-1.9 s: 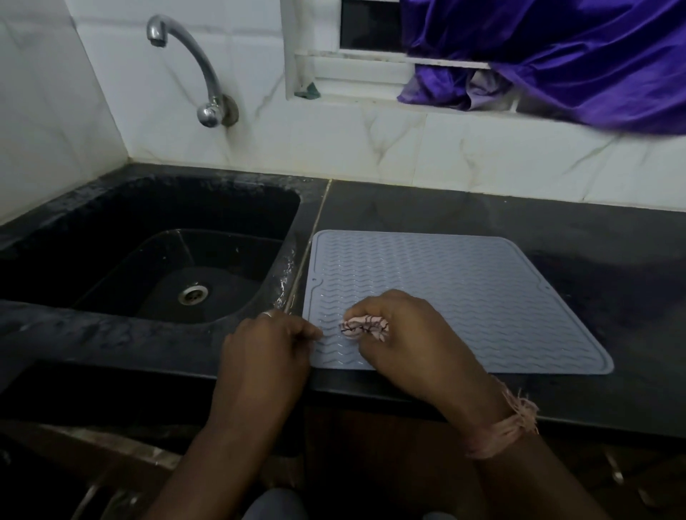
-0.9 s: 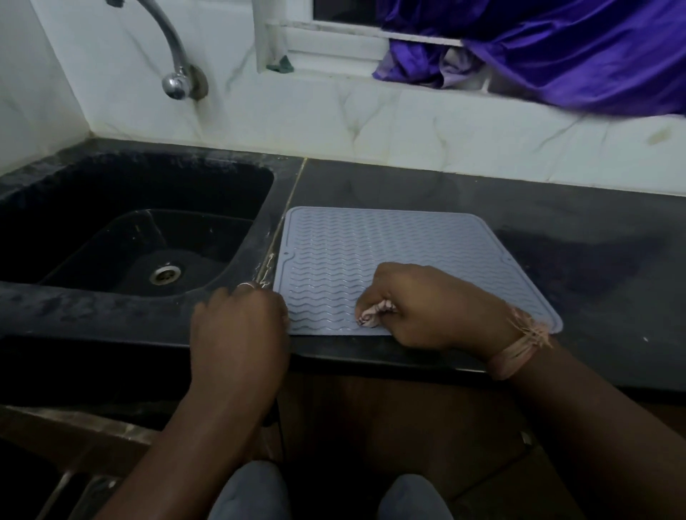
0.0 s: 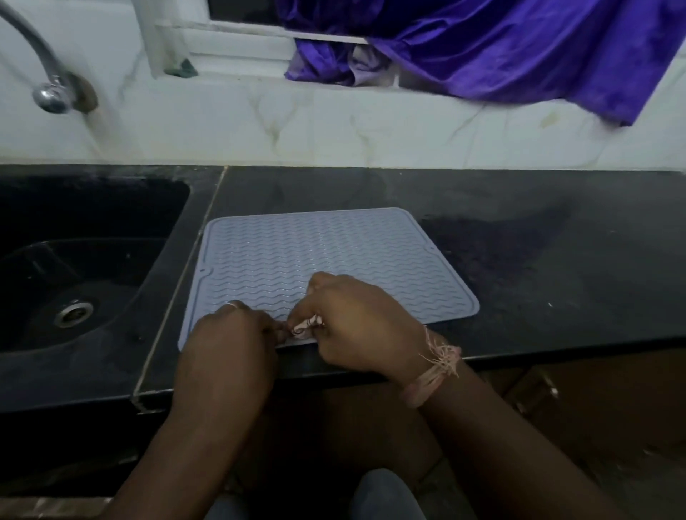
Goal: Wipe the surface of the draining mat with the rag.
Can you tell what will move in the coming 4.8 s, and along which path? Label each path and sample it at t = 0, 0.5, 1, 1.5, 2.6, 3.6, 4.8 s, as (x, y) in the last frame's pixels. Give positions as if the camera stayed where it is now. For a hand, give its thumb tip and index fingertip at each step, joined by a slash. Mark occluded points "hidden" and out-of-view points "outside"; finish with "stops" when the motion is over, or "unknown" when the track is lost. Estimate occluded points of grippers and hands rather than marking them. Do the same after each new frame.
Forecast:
checkered cloth rag: (309, 325) (352, 316) (408, 308) (431, 307) (453, 296) (310, 320) (240, 333)
left hand: (272, 331)/(279, 333) (296, 325)/(309, 325) (302, 318)/(317, 321) (356, 308)/(362, 307) (306, 332)/(308, 323) (223, 337)/(216, 334) (219, 346)/(210, 322)
right hand: (312, 328)/(283, 321) (353, 321)/(335, 311) (412, 309)/(398, 298) (432, 314)/(426, 299) (455, 300)/(456, 296) (312, 322)/(306, 314) (238, 334)/(232, 321)

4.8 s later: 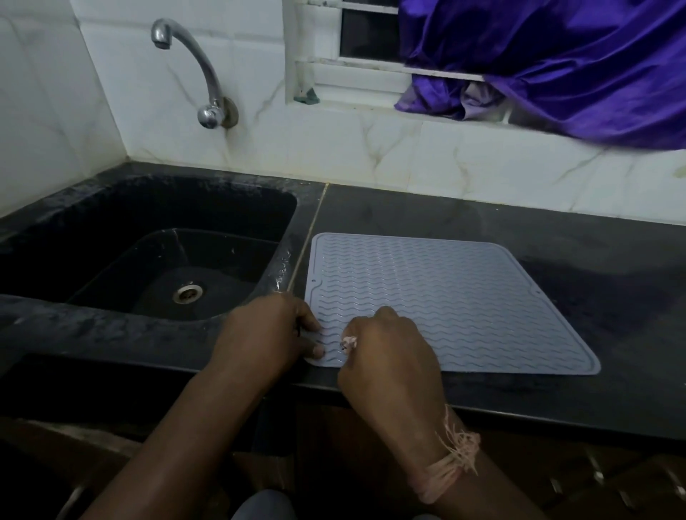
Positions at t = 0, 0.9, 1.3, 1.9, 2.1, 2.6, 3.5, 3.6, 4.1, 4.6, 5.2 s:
checkered cloth rag: (349, 344) (433, 336) (407, 335) (489, 337) (474, 340) (517, 340) (570, 337) (559, 334) (536, 331) (462, 327) (429, 329)
left hand: (324, 352)/(319, 327) (306, 335)/(307, 327) (366, 338)/(374, 333) (383, 331)/(389, 328) (434, 334)/(440, 333) (447, 330)/(462, 330) (466, 336)/(476, 321) (466, 334)/(477, 321) (389, 318)/(399, 311) (341, 323)/(344, 320) (320, 322)/(327, 313)
right hand: (348, 345)/(343, 331) (434, 346)/(428, 338) (406, 338)/(405, 332) (494, 343)/(491, 337) (472, 342)/(473, 336) (518, 340)/(514, 337) (573, 347)/(572, 343) (561, 345)/(561, 341) (541, 338)/(537, 344) (460, 335)/(459, 337) (430, 330)/(426, 332)

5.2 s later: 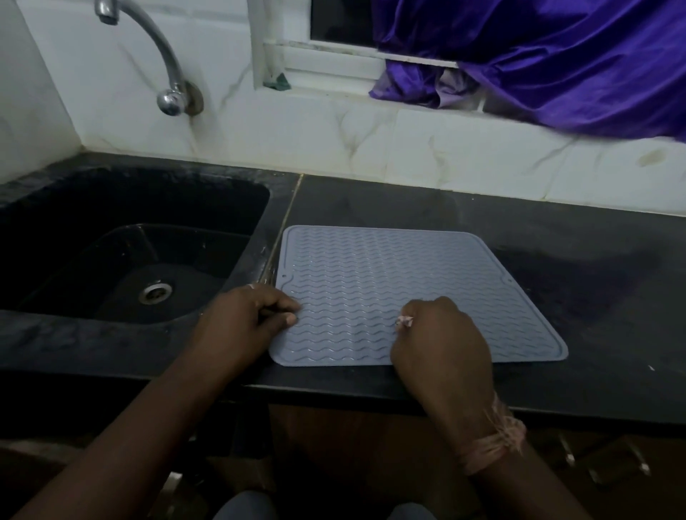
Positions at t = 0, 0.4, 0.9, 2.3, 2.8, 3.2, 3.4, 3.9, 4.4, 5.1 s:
checkered cloth rag: (404, 323) (339, 320) (287, 325) (340, 318) (420, 314) (397, 320) (441, 317) (415, 317) (504, 314) (537, 312)
left hand: (292, 320)/(299, 311) (288, 318)/(296, 311) (273, 313)/(294, 309) (280, 308)/(284, 309) (287, 312)/(291, 313) (349, 308)/(348, 308) (347, 309)/(348, 308) (379, 298)/(377, 301) (371, 302)/(374, 300) (408, 297)/(405, 293)
right hand: (405, 324)/(401, 326) (339, 320)/(333, 319) (282, 321)/(279, 313) (348, 320)/(338, 315) (413, 322)/(415, 297) (397, 316)/(382, 309) (444, 313)/(429, 309) (422, 320)/(404, 304) (519, 320)/(508, 311) (554, 313)/(543, 306)

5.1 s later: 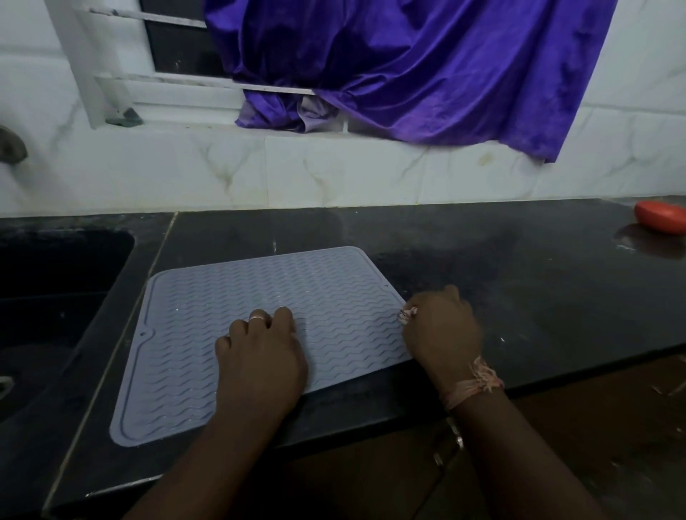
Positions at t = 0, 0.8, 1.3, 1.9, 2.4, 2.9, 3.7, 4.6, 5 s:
checkered cloth rag: (408, 314) (322, 328) (341, 316) (281, 335) (140, 367) (245, 339) (189, 329) (163, 346) (311, 302)
left hand: (286, 329)/(285, 325) (282, 335)/(289, 325) (174, 337)/(175, 336) (131, 351)/(143, 341) (121, 351)/(127, 353) (127, 342)/(124, 348) (133, 350)/(139, 339) (138, 354)/(139, 349) (127, 349)/(140, 339)
right hand: (420, 313)/(413, 307) (326, 328)/(317, 324) (343, 320)/(348, 322) (287, 335)/(287, 341) (147, 374)/(141, 377) (253, 341)/(248, 346) (191, 329)/(201, 324) (164, 318)/(179, 316) (319, 273)/(328, 272)

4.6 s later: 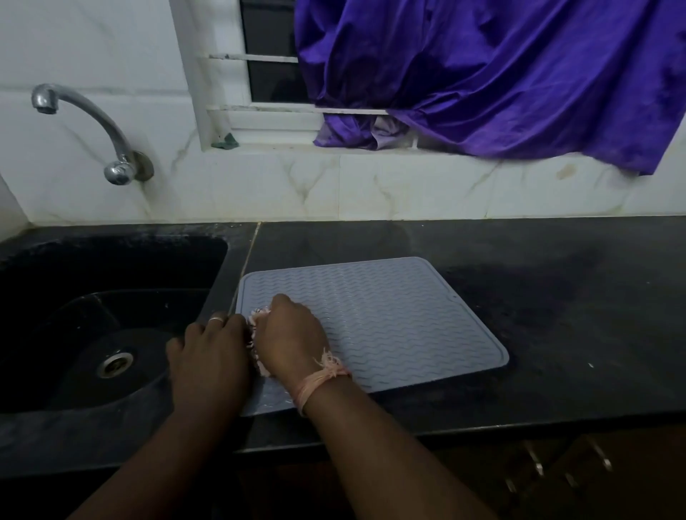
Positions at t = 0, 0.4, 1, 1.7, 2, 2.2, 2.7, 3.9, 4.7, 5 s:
checkered cloth rag: (259, 338) (385, 310) (405, 325) (323, 322) (271, 298) (257, 290) (366, 315) (397, 317) (386, 312) (389, 306)
left hand: (240, 343)/(240, 338) (232, 337)/(240, 330) (241, 324)/(246, 315) (241, 306)/(250, 296) (239, 304)/(244, 293) (248, 305)/(247, 293) (238, 305)/(244, 291) (264, 303)/(272, 304) stops
right hand: (262, 314)/(272, 313) (394, 283)/(402, 282) (429, 296)/(423, 302) (319, 284)/(325, 268) (263, 273)/(271, 256) (255, 292)/(260, 279) (373, 292)/(369, 296) (407, 292)/(405, 293) (393, 284)/(391, 286) (389, 275)/(394, 276)

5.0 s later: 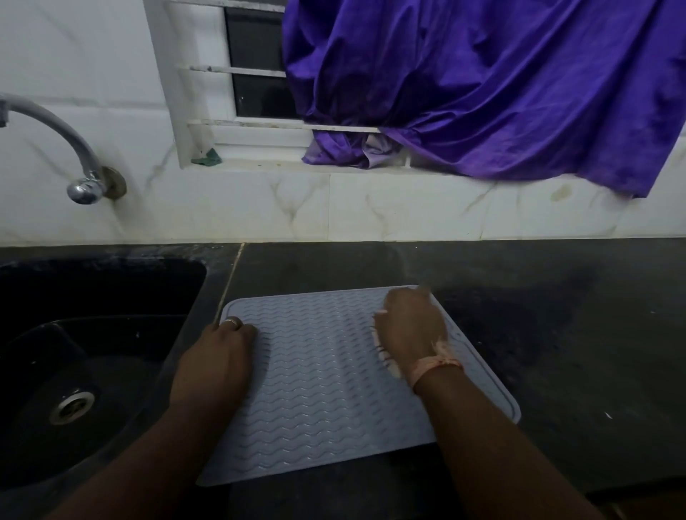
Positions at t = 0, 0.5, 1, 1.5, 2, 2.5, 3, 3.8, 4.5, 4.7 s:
checkered cloth rag: (384, 343) (351, 350) (383, 347) (399, 350) (327, 360) (343, 362) (406, 354) (413, 350) (269, 362) (276, 362)
left hand: (245, 342)/(252, 342) (245, 340)/(253, 340) (246, 337)/(253, 338) (245, 339)/(251, 338) (237, 339)/(248, 329) (231, 342)/(247, 329) (234, 340)/(249, 328) (234, 339)/(249, 328) (236, 344)/(248, 329) (238, 343)/(247, 331)
right hand: (384, 309)/(389, 309) (358, 316)/(358, 311) (385, 313)/(388, 310) (409, 319)/(407, 319) (323, 319)/(334, 313) (347, 333)/(351, 325) (400, 318)/(410, 315) (419, 316)/(423, 314) (273, 354)/(289, 338) (263, 369)/(290, 325)

